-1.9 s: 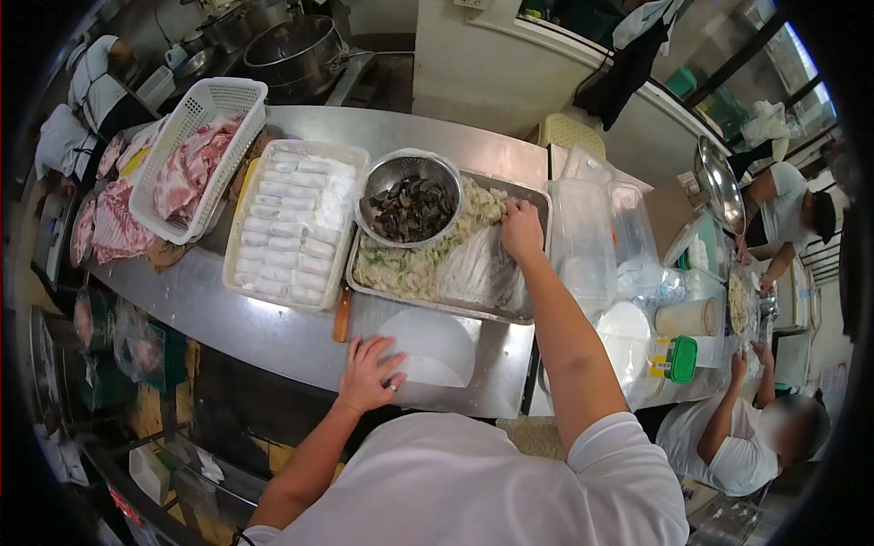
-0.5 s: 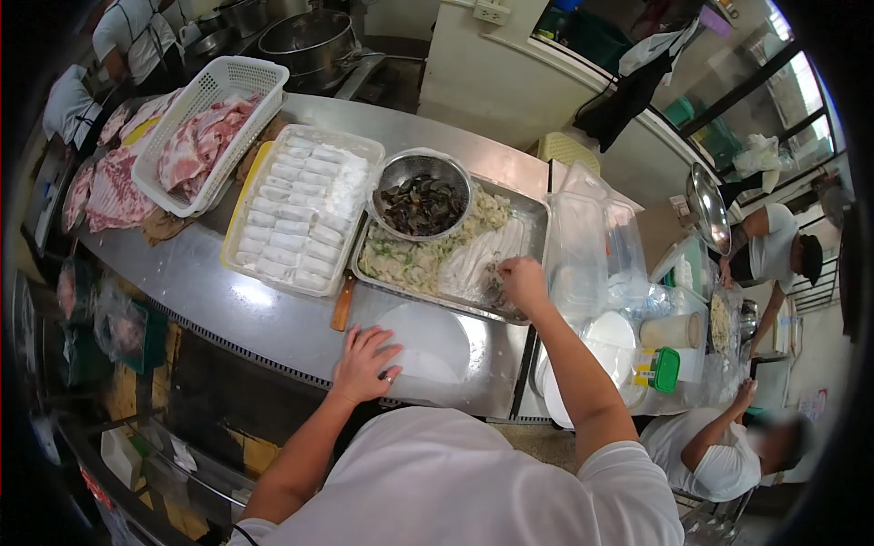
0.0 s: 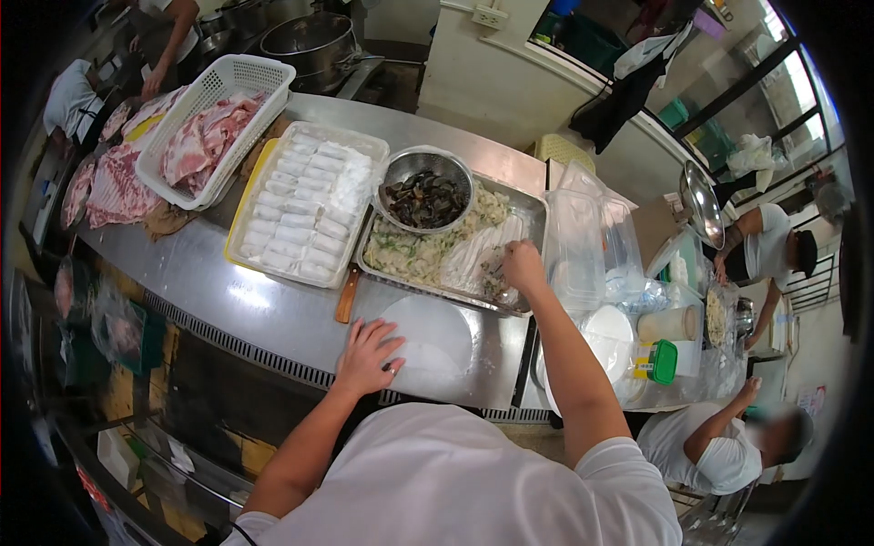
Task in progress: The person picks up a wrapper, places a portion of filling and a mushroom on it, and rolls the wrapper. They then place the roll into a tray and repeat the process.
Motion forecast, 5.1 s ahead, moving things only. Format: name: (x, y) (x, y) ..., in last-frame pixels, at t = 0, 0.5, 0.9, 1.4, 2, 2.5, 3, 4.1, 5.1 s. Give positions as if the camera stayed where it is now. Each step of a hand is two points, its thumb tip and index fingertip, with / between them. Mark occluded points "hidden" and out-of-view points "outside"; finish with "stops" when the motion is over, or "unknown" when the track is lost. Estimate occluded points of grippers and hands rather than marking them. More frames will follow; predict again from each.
portion of pale filling: (500, 288) (483, 287) (473, 285) (441, 278) (436, 288) (405, 358) (412, 358) stops
left hand: (400, 362)/(401, 342) (400, 362)/(401, 342) (400, 362)/(402, 344) (400, 363)/(401, 344) (394, 362)/(391, 356) (388, 357)/(387, 351) (389, 359)/(387, 352) (388, 360)/(389, 348) (390, 358)/(388, 341)
right hand: (503, 258)/(505, 257) (484, 290)/(484, 284) (478, 288)/(481, 281) (444, 282)/(440, 275) (437, 292)/(437, 284) (410, 364)/(404, 352) (428, 362)/(430, 357) (441, 363)/(438, 352) (433, 197)/(430, 193)

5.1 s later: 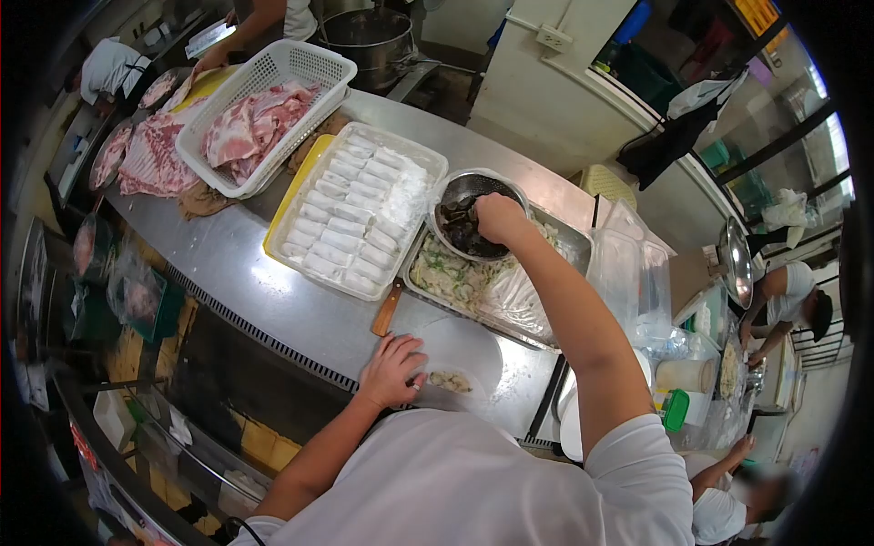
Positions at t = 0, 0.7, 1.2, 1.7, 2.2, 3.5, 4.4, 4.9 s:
round white wrapper: (457, 358) (457, 358) (457, 358) (457, 358) (459, 363) (465, 369) (457, 386) (460, 383)
dark mushroom slice: hidden (483, 207) (458, 367) (449, 380) (456, 388) hidden hidden hidden
left hand: (422, 376)/(423, 360) (421, 376)/(423, 360) (422, 376)/(423, 359) (420, 374)/(421, 354) (417, 357)/(417, 346) (447, 406)/(464, 379) (448, 404)/(449, 397) (449, 399)/(456, 389)
right hand: (487, 222)/(484, 217) (487, 213)/(488, 203) (461, 373)/(458, 363) (458, 384)/(458, 377) (483, 380)/(487, 382) (462, 405)/(462, 396) stops

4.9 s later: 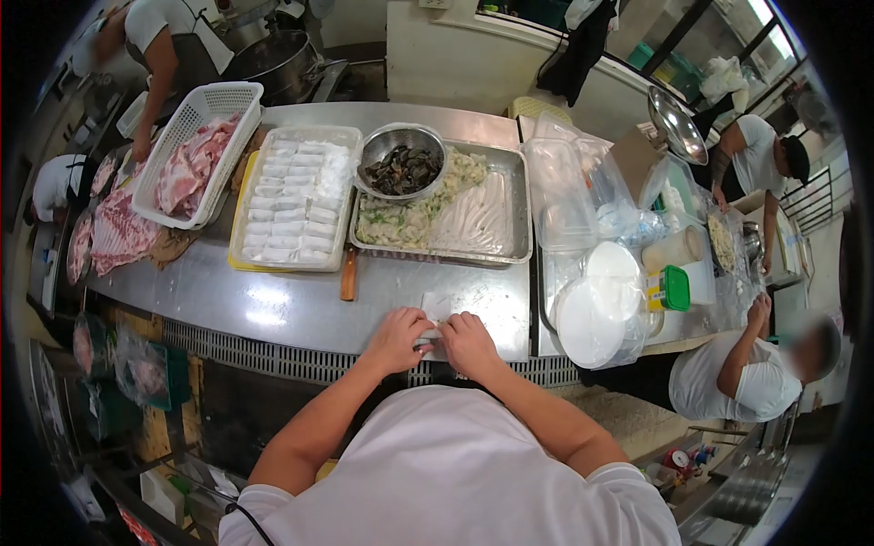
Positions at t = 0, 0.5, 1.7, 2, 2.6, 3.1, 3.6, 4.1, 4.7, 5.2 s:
round white wrapper: (436, 319) (435, 317) (434, 319) (437, 318) (434, 312) (432, 297) (423, 290) (317, 176) (319, 185) hidden
left hand: (430, 338)/(432, 325) (427, 322)/(430, 311) (430, 330)/(434, 311) (430, 329)/(434, 312) (429, 321)/(434, 303) (426, 297)/(428, 282) (390, 321)/(380, 301) (392, 323)/(380, 303) (391, 323)/(381, 304) (396, 323)/(390, 305)
right hand: (443, 342)/(443, 332) (444, 328)/(442, 316) (444, 281)/(431, 254) (455, 308)/(424, 290) (439, 328)/(435, 308) (438, 309)/(438, 287) (422, 302)/(424, 266) (319, 181)/(320, 172) (319, 187)/(312, 181) (447, 334)/(446, 326)

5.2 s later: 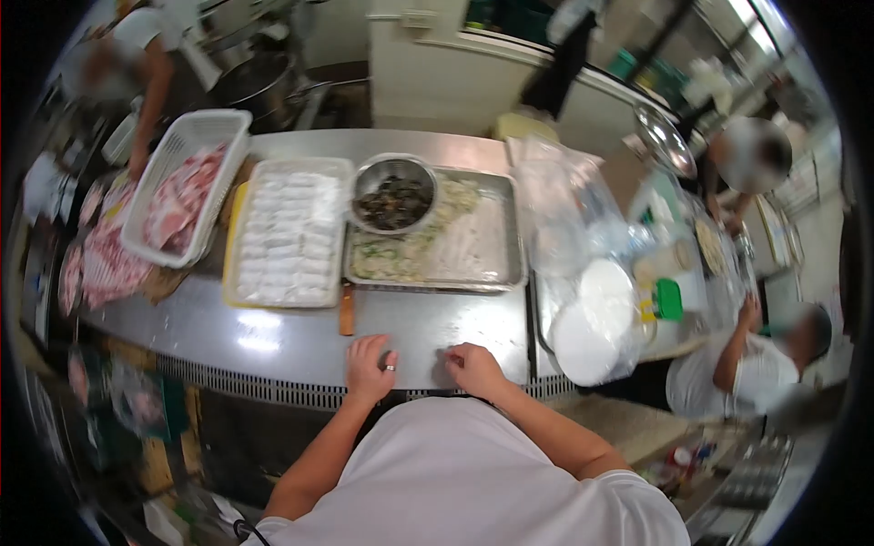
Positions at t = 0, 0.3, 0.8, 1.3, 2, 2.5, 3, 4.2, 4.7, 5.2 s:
round white wrapper: hidden hidden (586, 338) (591, 331) (595, 324) (603, 315) (603, 317) (546, 329) (432, 335) (433, 327)
left hand: (396, 356)/(390, 338) (477, 363)/(480, 347) (478, 372)/(483, 357) (510, 368)/(516, 352) (561, 372)/(575, 351) (564, 348)/(574, 324) (581, 345)/(597, 324) (500, 344)/(514, 312) (398, 372)/(410, 361) (412, 354)/(396, 355)
right hand: (448, 364)/(446, 355) (509, 367)/(513, 353) (575, 374)/(582, 357) (574, 363)/(585, 349) (579, 349)/(584, 343) (594, 341)/(597, 335) (587, 342)/(592, 334) (519, 366)/(520, 354) (462, 367)/(461, 361) (459, 353)/(466, 339)

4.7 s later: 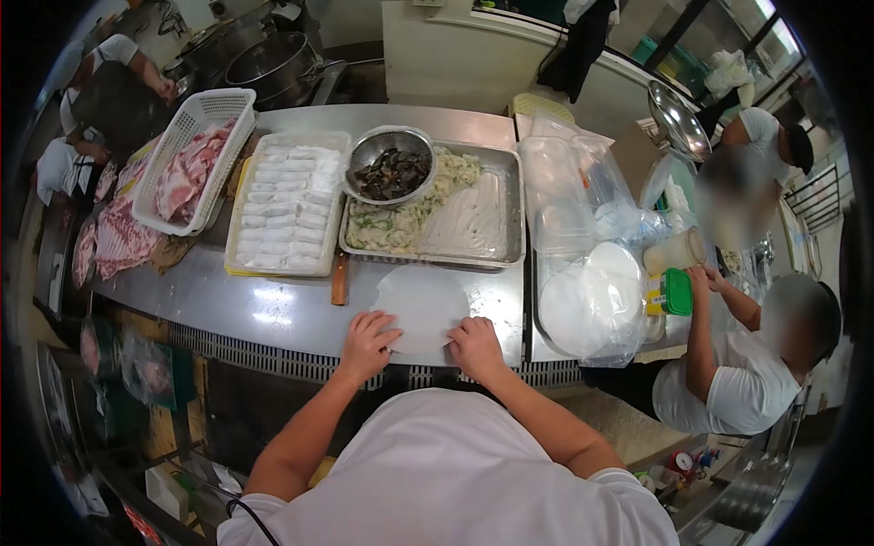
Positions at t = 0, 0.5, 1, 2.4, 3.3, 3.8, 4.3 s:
portion of pale filling: hidden hidden hidden (436, 229) (416, 274) (411, 321) (415, 320)
left hand: (386, 344)/(398, 334) (401, 327)/(384, 327) (397, 328)/(399, 320) (399, 325)/(396, 315) (391, 328)/(388, 325) stops
right hand: (452, 345)/(451, 338) (449, 330)/(457, 315) (461, 357)/(470, 331) (434, 225)/(430, 229) (412, 272)/(411, 279) (411, 328)/(412, 325) (419, 330)/(420, 325)

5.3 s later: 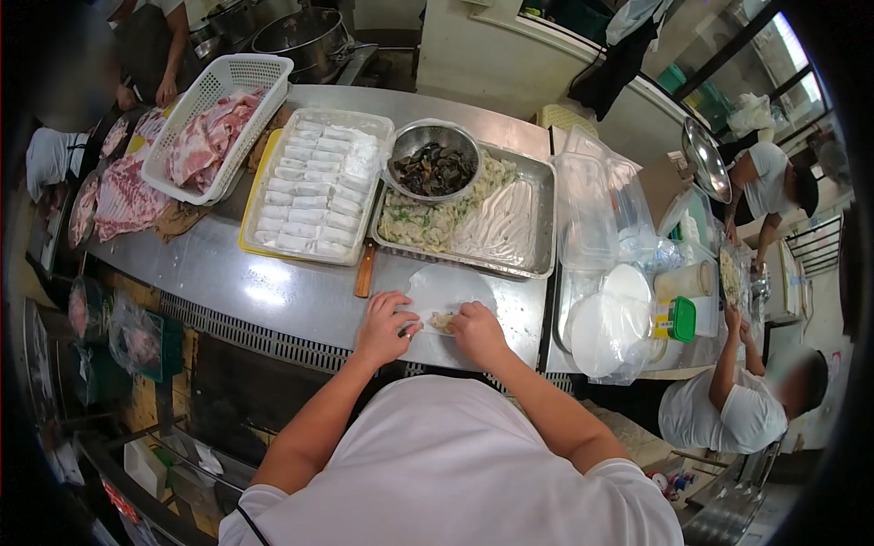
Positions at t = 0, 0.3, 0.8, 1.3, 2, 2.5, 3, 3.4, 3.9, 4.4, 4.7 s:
dark mushroom slice: hidden hidden hidden hidden hidden (422, 156) (448, 321) (448, 323) (452, 324) stops
left hand: (415, 328)/(414, 321) (413, 328)/(413, 321) (415, 329)/(413, 320) (415, 327)/(413, 312) (415, 326)/(413, 311) (415, 326)/(412, 311) (415, 327)/(414, 311) (413, 319)/(410, 303) (408, 312)/(401, 307) (414, 329)/(405, 329) (436, 332)/(433, 330)
right hand: (454, 330)/(454, 324) (463, 324)/(462, 324) (467, 322)/(464, 311) (466, 250)/(465, 242) (435, 163)/(437, 159) (429, 159)/(430, 154) (456, 323)/(452, 318) (461, 321)/(459, 314) (478, 320)/(485, 325) (474, 340)/(480, 341) (470, 337)/(475, 338)

